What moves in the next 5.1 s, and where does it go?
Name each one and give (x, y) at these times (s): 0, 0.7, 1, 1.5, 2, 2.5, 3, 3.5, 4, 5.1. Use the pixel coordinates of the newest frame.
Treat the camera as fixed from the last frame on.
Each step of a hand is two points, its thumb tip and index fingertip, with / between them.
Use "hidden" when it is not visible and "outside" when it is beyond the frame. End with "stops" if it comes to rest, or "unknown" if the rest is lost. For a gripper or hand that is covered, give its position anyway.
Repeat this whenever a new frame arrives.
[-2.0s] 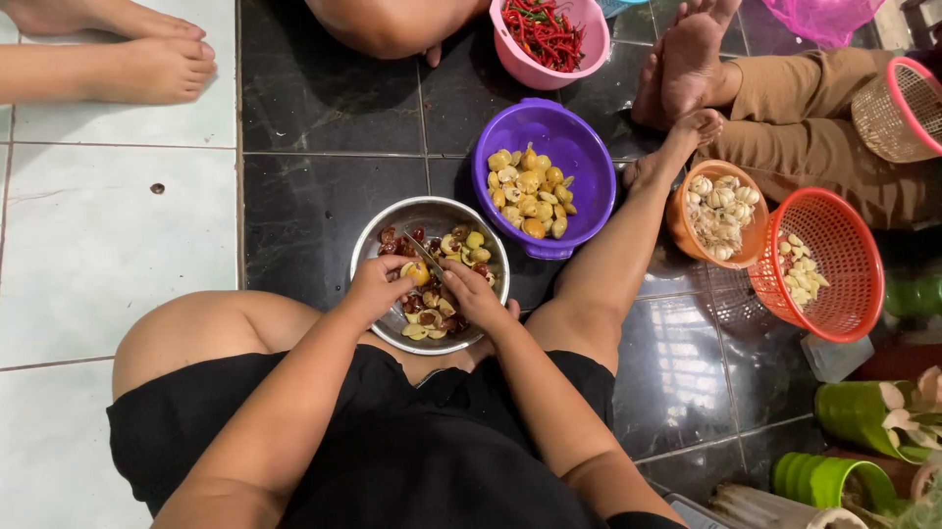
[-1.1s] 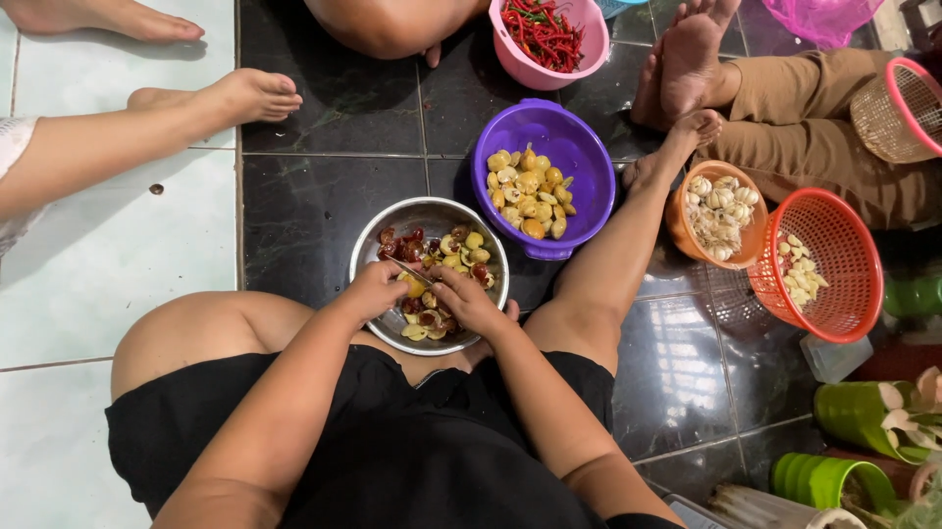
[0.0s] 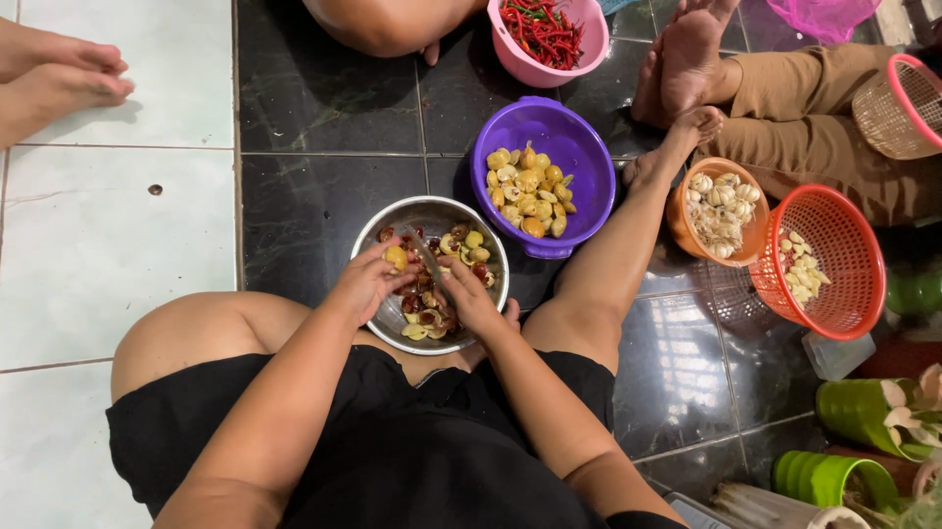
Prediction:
light blue paring knife: (431, 263) (427, 274) (427, 277) (454, 261) (523, 237) (445, 272) (447, 271) (452, 268) (456, 266) (426, 275)
yellow jengkol seed: (396, 257) (378, 243) (366, 239) (438, 272) hidden hidden hidden hidden hidden hidden
left hand: (391, 264)/(394, 237) (393, 259)/(374, 228) (379, 249)/(358, 222) (435, 293)/(438, 253) (394, 292)/(402, 262) (380, 264)/(385, 271) (391, 262)/(392, 264) (395, 265)/(402, 264) (409, 291)/(414, 298) (413, 269)/(405, 252)
right hand: (447, 271)/(433, 262) (442, 288)/(438, 280) (422, 295)/(430, 266) (440, 274)/(443, 256) (510, 238)/(518, 224) (442, 288)/(441, 270) (443, 283)/(442, 267) (445, 277)/(447, 263) (448, 276)/(449, 261) (439, 275)/(425, 265)

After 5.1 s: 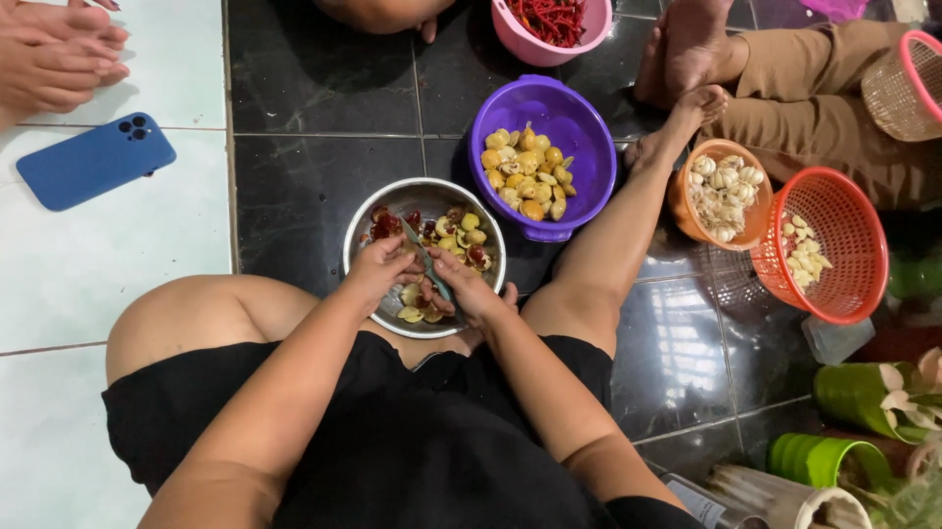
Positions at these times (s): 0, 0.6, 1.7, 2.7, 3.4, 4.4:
light blue paring knife: (425, 260) (425, 253) (427, 240) (414, 249) (412, 251) (429, 242)
left hand: (413, 255)/(405, 237) (410, 252)/(407, 235) (405, 244)/(409, 231) (395, 240)/(397, 240) (393, 243)/(395, 242) (404, 249)/(407, 239)

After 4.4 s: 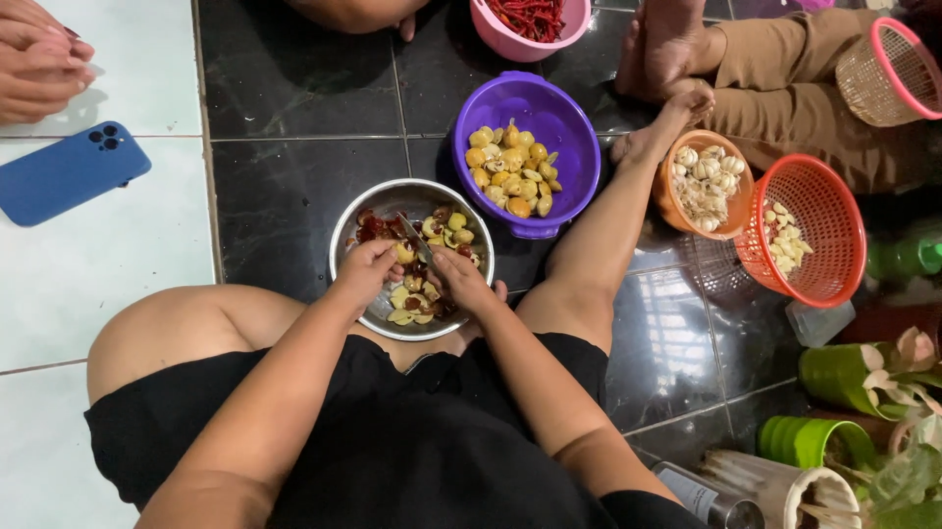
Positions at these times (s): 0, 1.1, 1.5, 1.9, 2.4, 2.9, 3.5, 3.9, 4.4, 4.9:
light blue paring knife: (419, 244) (414, 248) (424, 242) (412, 252) (409, 253) (415, 249) (414, 248) (395, 265) (415, 283) (415, 283)
yellow jengkol seed: (403, 253) (402, 255) (407, 253) (397, 250) (395, 254) (402, 257) (394, 260) (339, 224) stops
left hand: (394, 251)/(397, 241) (390, 251)/(394, 244) (393, 250)/(398, 243) (386, 246)/(391, 235) (396, 256)/(397, 233) (398, 261)/(406, 238) (388, 260)/(402, 244) (336, 224)/(335, 205) stops
right hand: (439, 255)/(421, 245) (432, 261)/(419, 249) (441, 250)/(423, 240) (429, 261)/(415, 248) (425, 265)/(411, 246) (433, 260)/(420, 247) (431, 271)/(431, 244) (398, 298)/(406, 260) (392, 335)/(395, 257) (433, 321)/(447, 239)

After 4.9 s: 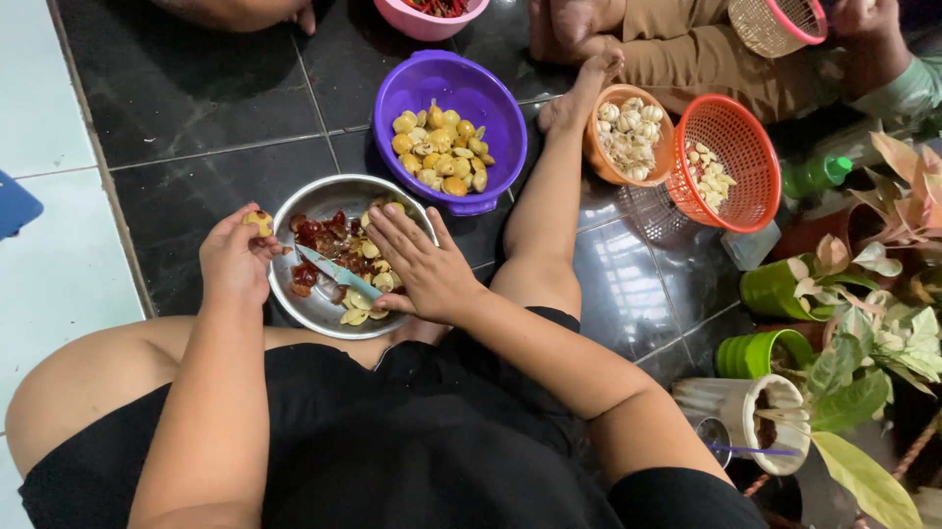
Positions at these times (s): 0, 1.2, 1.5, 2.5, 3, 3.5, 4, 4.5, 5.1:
light blue paring knife: (340, 275) (340, 275) (340, 275) (340, 275) (340, 275) (340, 275) (310, 261) (384, 227) (412, 167)
yellow jengkol seed: (258, 223) (267, 214) (270, 211) (305, 243) (303, 249) (301, 249) (311, 246) (404, 166) hidden
left hand: (252, 224)/(247, 204) (261, 222)/(260, 197) (265, 220)/(266, 195) (309, 252)/(309, 221) (303, 253)/(302, 231) (303, 254)/(306, 231) (313, 255)/(308, 228) (405, 176)/(403, 148) (299, 199)/(297, 189)
right hand: (371, 310)/(368, 224) (673, 181)/(603, 166) (679, 237)/(622, 195) (508, 230)/(478, 216) (474, 235)/(469, 233) (467, 233)/(497, 200) (362, 299)/(348, 271) (381, 272)/(385, 258) (400, 234)/(402, 224)

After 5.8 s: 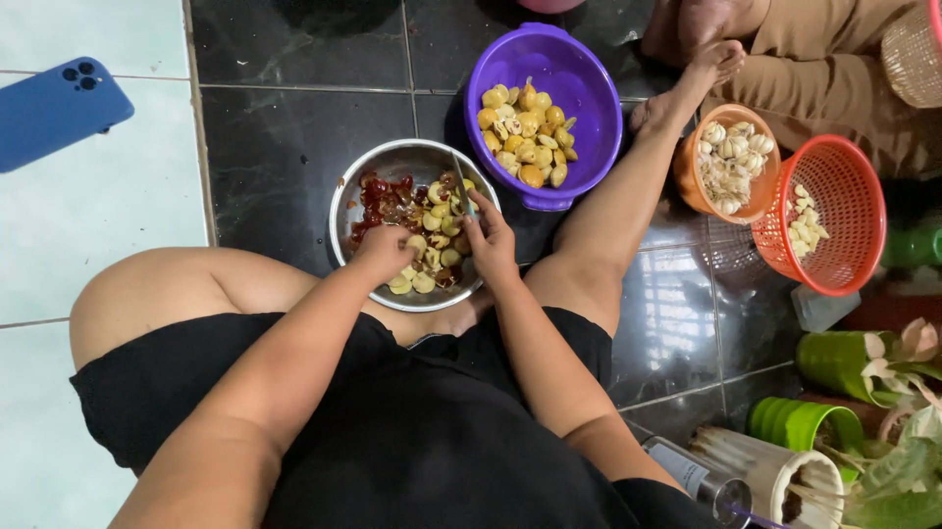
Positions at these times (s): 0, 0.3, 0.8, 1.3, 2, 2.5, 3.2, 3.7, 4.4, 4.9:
light blue paring knife: (464, 195) (425, 223) (439, 227) (460, 206) (491, 201) (464, 200) (447, 215) (448, 213) (544, 181) (534, 196)
pale yellow jengkol seed: (415, 245) (410, 225) (414, 227) (445, 228) (521, 169) (521, 169) (521, 169) (521, 169) hidden hidden
yellow jengkol seed: hidden hidden hidden hidden hidden hidden hidden (454, 233) (511, 174) hidden
left hand: (413, 252)/(412, 243) (407, 230)/(407, 221) (407, 229)/(410, 223) (412, 231)/(410, 232) (417, 260)/(424, 238) (423, 246)/(411, 229) (396, 229)/(382, 227) (399, 220)/(395, 213) (405, 247)/(402, 243) (400, 276)/(398, 266)
right hand: (469, 219)/(471, 190) (445, 232)/(430, 215) (451, 229)/(439, 217) (451, 231)/(458, 203) (476, 213)/(507, 174) (473, 219)/(467, 197) (446, 237)/(441, 217) (445, 235)/(441, 212) (529, 180)/(568, 167) (516, 202)/(547, 177)

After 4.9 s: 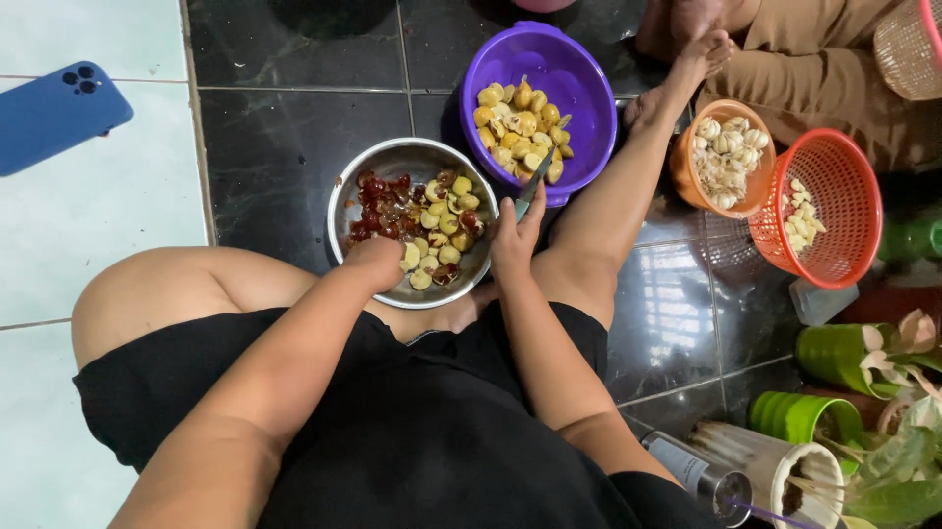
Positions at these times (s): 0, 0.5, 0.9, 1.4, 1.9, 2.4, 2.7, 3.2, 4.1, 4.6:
light blue paring knife: (530, 191) (453, 213) (454, 211) (522, 192) (416, 219) (426, 228) (429, 228) (423, 224) (432, 197) (410, 216)
pale yellow jengkol seed: (409, 256) (419, 245) (433, 227) (542, 140) hidden hidden hidden hidden hidden hidden
left hand: (398, 274)/(396, 265) (415, 243)/(412, 237) (414, 229)/(410, 220) (405, 255)/(408, 246) (399, 216)/(399, 207) (409, 227)/(401, 203) (412, 233)/(403, 210) (411, 229)/(402, 214) (407, 230)/(407, 202) (403, 235)/(388, 185)
right hand: (513, 198)/(543, 172) (433, 243)/(439, 198) (431, 238)/(447, 194) (511, 198)/(520, 177) (437, 236)/(422, 210) (443, 231)/(421, 209) (444, 231)/(422, 212) (441, 231)/(420, 216) (452, 217)/(437, 202) (430, 233)/(413, 208)

